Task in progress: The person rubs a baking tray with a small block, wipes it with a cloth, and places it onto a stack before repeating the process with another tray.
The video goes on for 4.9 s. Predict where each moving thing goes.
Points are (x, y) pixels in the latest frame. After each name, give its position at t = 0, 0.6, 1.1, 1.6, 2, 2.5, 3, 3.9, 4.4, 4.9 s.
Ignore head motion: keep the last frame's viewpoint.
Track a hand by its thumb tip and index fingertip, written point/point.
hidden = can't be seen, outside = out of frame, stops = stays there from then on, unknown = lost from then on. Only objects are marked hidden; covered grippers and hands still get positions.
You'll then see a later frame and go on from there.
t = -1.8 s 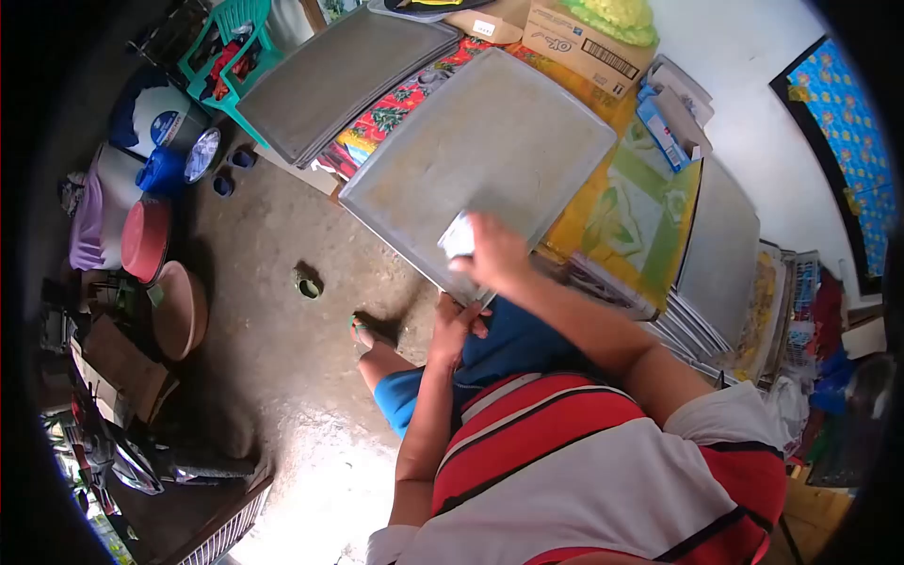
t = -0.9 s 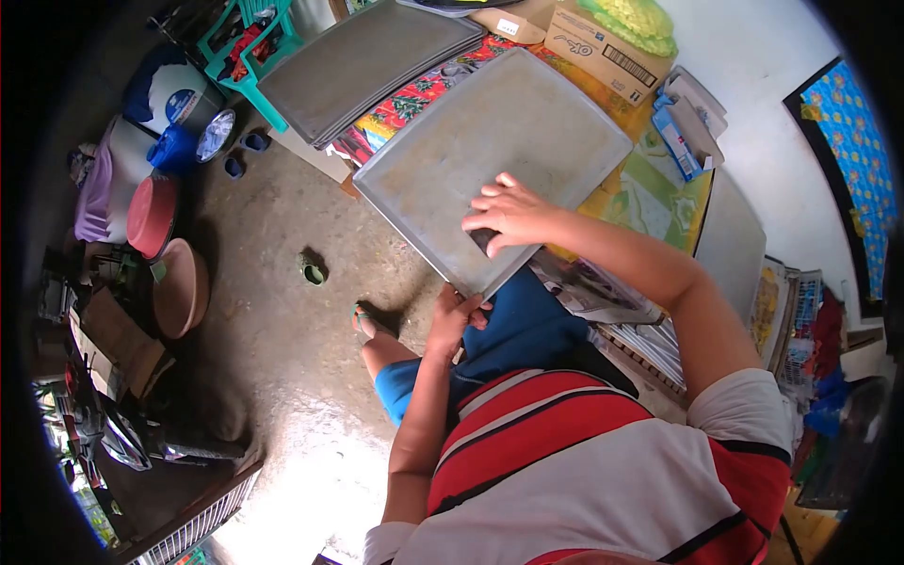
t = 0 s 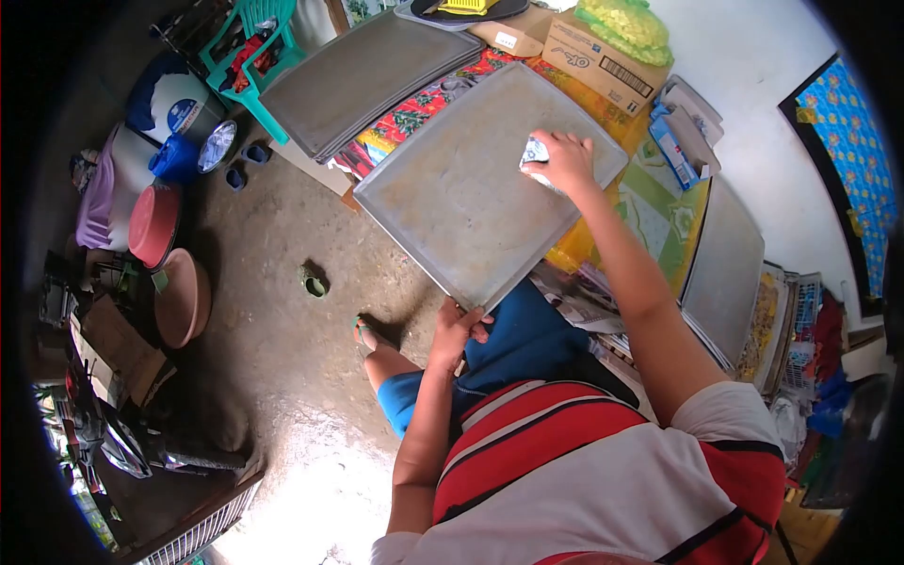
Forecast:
small dark scouring block: (537, 157) (517, 150) (444, 187) (408, 195) (464, 160) (566, 100) (491, 104) (497, 77) (458, 156) (557, 158)
right hand: (520, 180)/(523, 149) (510, 167)/(513, 135) (445, 206)/(437, 172) (406, 217)/(388, 187) (457, 178)/(460, 148) (549, 112)/(568, 93) (482, 121)/(495, 93) (488, 86)/(508, 67) (457, 164)/(459, 132) (551, 161)/(570, 140)

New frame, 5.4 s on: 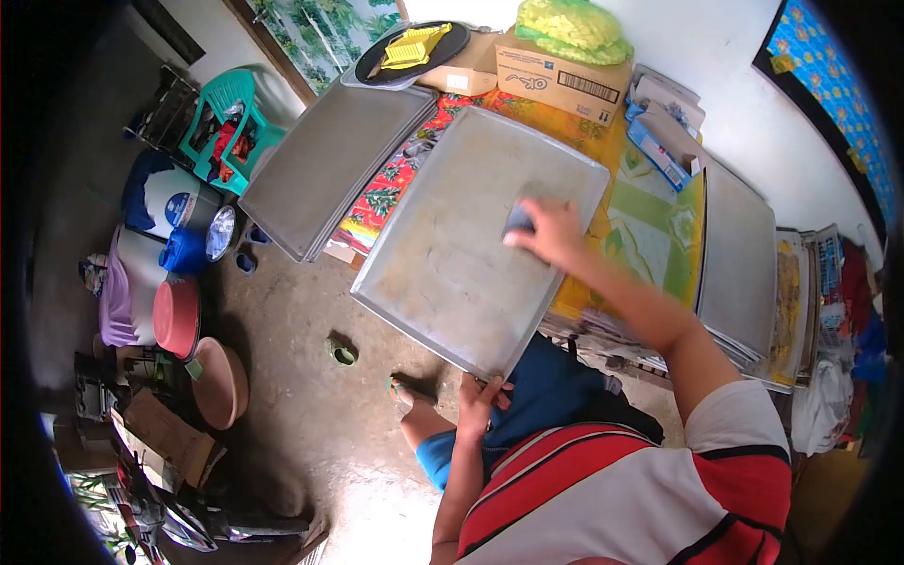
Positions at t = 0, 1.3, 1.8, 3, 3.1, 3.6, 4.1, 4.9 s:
small dark scouring block: (520, 222) (510, 271) (516, 258) (597, 171) (602, 169) (600, 180) (553, 201) (587, 162)
right hand: (511, 244)/(523, 210) (496, 294)/(514, 255) (503, 276)/(520, 238) (581, 176)/(610, 149) (588, 171)/(616, 149) (589, 178)/(620, 163) (543, 209)/(564, 177) (575, 160)/(602, 140)

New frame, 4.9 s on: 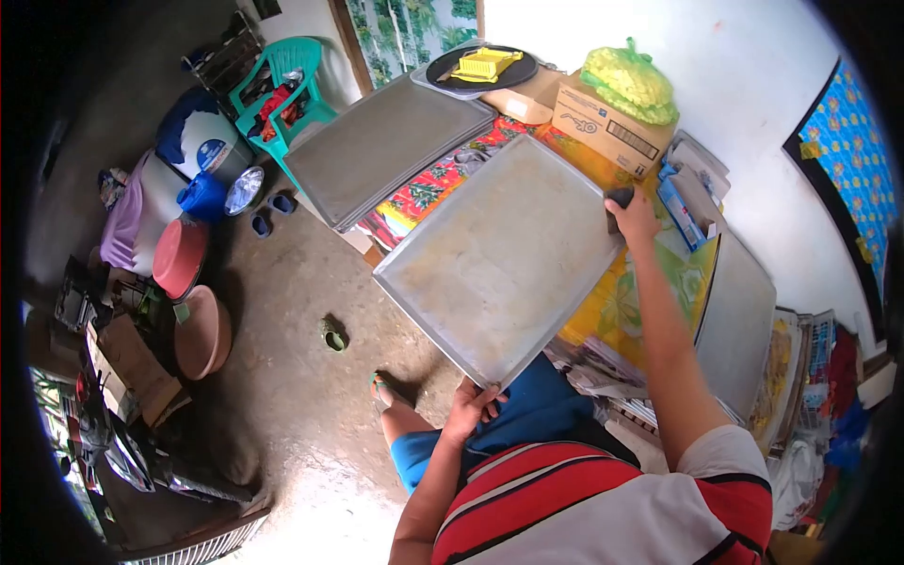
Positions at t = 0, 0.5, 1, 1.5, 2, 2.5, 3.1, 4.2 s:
small dark scouring block: (617, 206) (563, 193) (556, 160) (435, 260) (395, 247) (545, 245) (459, 271) (413, 310)
left hand: (495, 387)/(494, 381) (495, 386)/(493, 381) (496, 385)/(495, 381) (493, 386)/(493, 381) (494, 384)/(495, 379) (491, 374)/(487, 356) (496, 369)/(490, 353) (496, 387)/(502, 372)
right hand: (608, 202)/(635, 190) (554, 204)/(575, 181) (544, 161)/(568, 144) (440, 280)/(442, 239) (398, 266)/(404, 227) (529, 251)/(555, 221) (461, 283)/(476, 241) (414, 314)/(437, 263)

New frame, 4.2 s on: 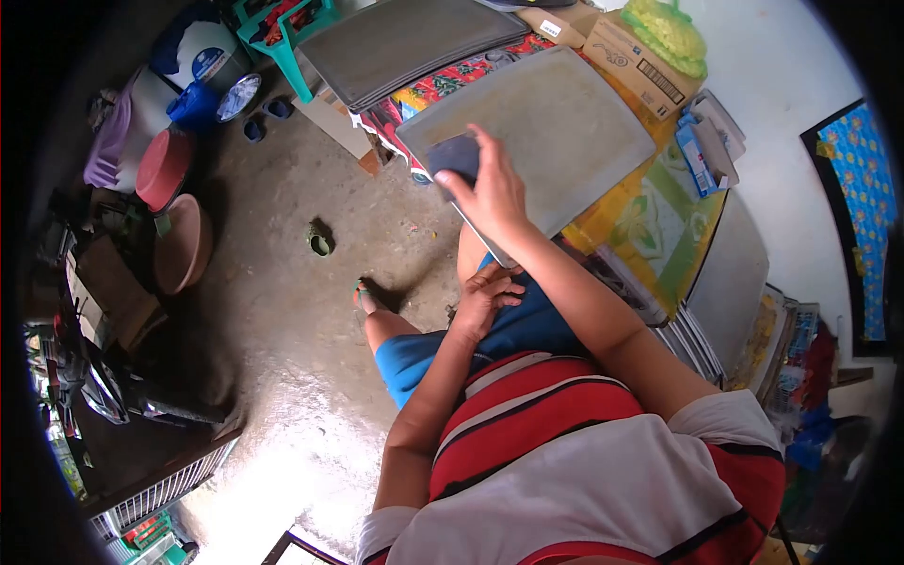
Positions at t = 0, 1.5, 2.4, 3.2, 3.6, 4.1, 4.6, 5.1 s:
small dark scouring block: (453, 161) (467, 215) (654, 196) (667, 196) stops
grey cloth: (499, 59) (499, 59) (499, 59) (510, 56) (555, 39) (584, 111) (446, 141) (430, 128)
left hand: (508, 281)/(514, 267) (506, 282)/(508, 255) (461, 232)/(471, 230) (444, 230)/(451, 223) (440, 236)/(449, 231) (438, 224)/(411, 205) (445, 219)/(417, 200) (439, 214)/(429, 205)
right hand: (441, 180)/(474, 131) (462, 230)/(485, 175) (661, 197)/(674, 185) (510, 66)/(536, 53) (582, 19)/(590, 21) (576, 82)/(592, 73) (431, 137)/(432, 113) (436, 107)/(421, 77)

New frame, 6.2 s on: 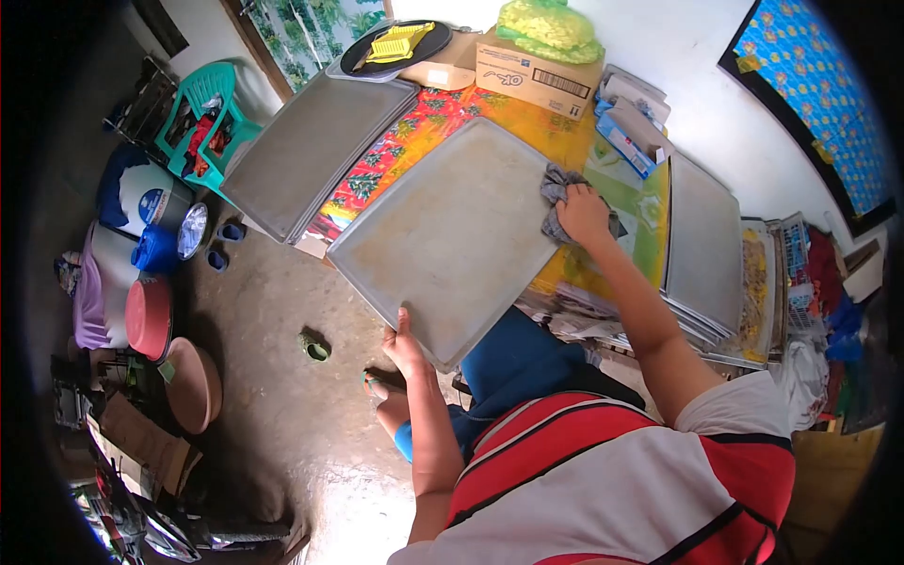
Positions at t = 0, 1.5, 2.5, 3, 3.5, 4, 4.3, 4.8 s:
metal baking tray: (455, 237) (460, 215) (462, 198) (445, 209) stops
grey cloth: (568, 203) (359, 340) (425, 237) (486, 122) (321, 307) (408, 212) (467, 122) (520, 139)
left hand: (402, 309)/(404, 307) (371, 368)/(412, 325) (433, 308)/(407, 292) (429, 310)/(383, 293) (431, 316)/(407, 294) (398, 276)/(378, 270) (398, 276)/(385, 270) (392, 273)/(378, 266)
right hand: (560, 204)/(571, 190) (363, 339)/(348, 318) (413, 266)/(409, 242) (477, 121)/(487, 108) (321, 301)/(314, 287) (402, 230)/(389, 212) (460, 127)/(463, 118) (520, 143)/(525, 136)

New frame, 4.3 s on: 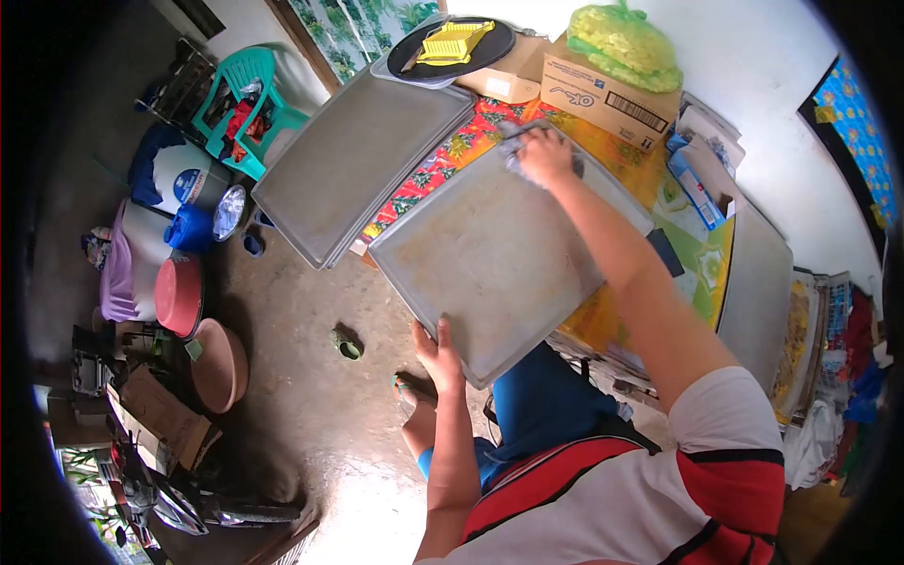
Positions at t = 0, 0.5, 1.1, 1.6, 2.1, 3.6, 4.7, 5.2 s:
metal baking tray: (507, 251) (504, 253) (509, 258) (516, 254) (516, 254) (491, 256) (514, 273) (514, 273)
grey cloth: (531, 150) (591, 179) (557, 327) (476, 342) (451, 276) (497, 164) (447, 417) (531, 293)
left hand: (442, 321)/(429, 311) (437, 318)/(421, 306) (436, 317)/(424, 305) (353, 359)/(351, 331) (506, 405)/(493, 368) (471, 355)/(419, 333) (389, 372)/(421, 365) (405, 397)/(429, 368)
right hand: (522, 151)/(526, 140) (588, 179)/(593, 169) (542, 338)/(550, 324) (470, 310)/(460, 281) (439, 249)/(448, 228) (470, 171)/(483, 154) (433, 407)/(435, 390) (507, 305)/(516, 284)

